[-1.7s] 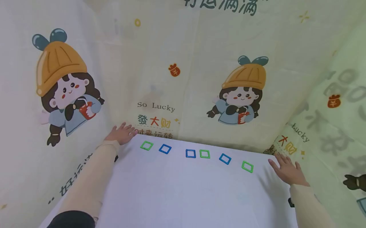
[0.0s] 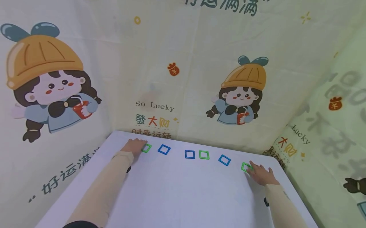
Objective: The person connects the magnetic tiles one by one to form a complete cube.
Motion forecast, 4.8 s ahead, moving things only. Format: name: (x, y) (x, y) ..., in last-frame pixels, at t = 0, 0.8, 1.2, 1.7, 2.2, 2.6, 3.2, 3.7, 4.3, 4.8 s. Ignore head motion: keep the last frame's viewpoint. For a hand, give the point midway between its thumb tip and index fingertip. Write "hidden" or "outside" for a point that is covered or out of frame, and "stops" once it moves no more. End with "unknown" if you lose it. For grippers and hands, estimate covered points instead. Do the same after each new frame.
green square magnetic tile: (146, 148) (145, 155) (149, 159) (164, 171) (184, 191) stops
green square magnetic tile: (247, 168) (247, 168) (247, 168) (247, 168) (247, 168) (245, 166) (245, 167) (244, 169) (242, 172) (229, 175)
left hand: (143, 146) (139, 156) (143, 161) (160, 174) (181, 194) stops
right hand: (251, 168) (250, 170) (249, 170) (249, 170) (250, 170) (249, 170) (250, 170) (248, 172) (243, 175) (231, 178)

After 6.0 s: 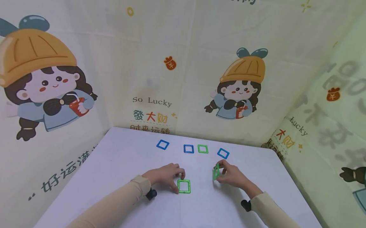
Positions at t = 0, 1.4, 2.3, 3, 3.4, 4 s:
green square magnetic tile: (216, 172) (207, 177) (202, 180) (195, 183) stops
right hand: (217, 175) (207, 182) (200, 183) (194, 186) stops

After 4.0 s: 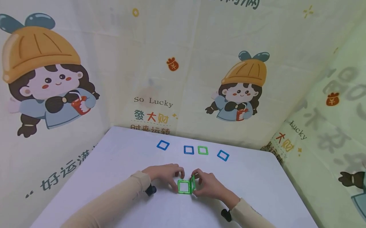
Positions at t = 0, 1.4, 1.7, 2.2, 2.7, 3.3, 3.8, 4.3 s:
blue square magnetic tile: (163, 145) (163, 145) (163, 145) (163, 145) (163, 145) (165, 144) (167, 146) (171, 149)
left hand: (180, 186) (163, 148) (163, 148) (162, 149) (162, 150) (164, 149) (166, 151) (170, 154)

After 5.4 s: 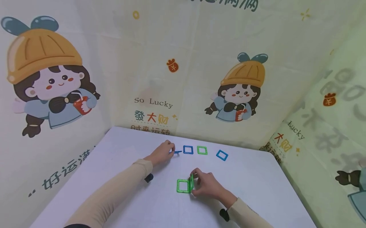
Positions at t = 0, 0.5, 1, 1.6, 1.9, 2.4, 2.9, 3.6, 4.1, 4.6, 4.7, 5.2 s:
blue square magnetic tile: (176, 152) (177, 153) (178, 155) (180, 158) (181, 161) (180, 163) (181, 166) (184, 174) stops
left hand: (173, 154) (174, 153) (175, 154) (177, 158) (178, 159) (177, 162) (179, 165) (181, 172) stops

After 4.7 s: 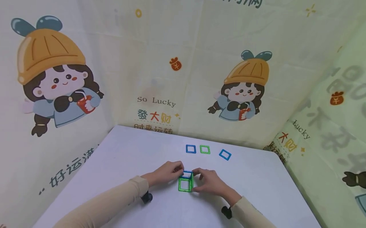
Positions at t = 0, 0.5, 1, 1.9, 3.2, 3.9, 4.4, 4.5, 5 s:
green square magnetic tile: (192, 182) (191, 182) (190, 185) (186, 187) stops
blue square magnetic tile: (186, 175) (187, 174) (188, 175) (195, 180) stops
blue and brown square magnetic tile: (191, 149) (191, 149) (191, 149) (188, 151) (186, 155) (189, 164) (190, 173) stops
left hand: (183, 174) (184, 172) (185, 156) (185, 156) (184, 155) (186, 164) (187, 172) (188, 174) (191, 175)
right hand: (191, 183) (192, 179) (192, 181) (194, 191) stops

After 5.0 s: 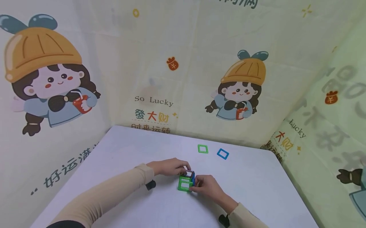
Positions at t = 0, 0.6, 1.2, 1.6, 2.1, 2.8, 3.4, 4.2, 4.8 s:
blue square magnetic tile: (193, 180) (193, 181) (195, 182) (193, 190) (188, 192) stops
blue and brown square magnetic tile: (189, 174) (189, 174) (192, 175) (197, 181) (196, 184) stops
green square magnetic tile: (203, 149) (203, 149) (203, 149) (203, 149) (203, 149) (203, 149) (203, 149) (194, 156) (194, 157)
left hand: (187, 174) (187, 175) (187, 172) (187, 169) (193, 158) (198, 156) (197, 156) (191, 160) (190, 160)
right hand: (192, 191) (192, 178) (196, 181) (197, 192) (195, 197) stops

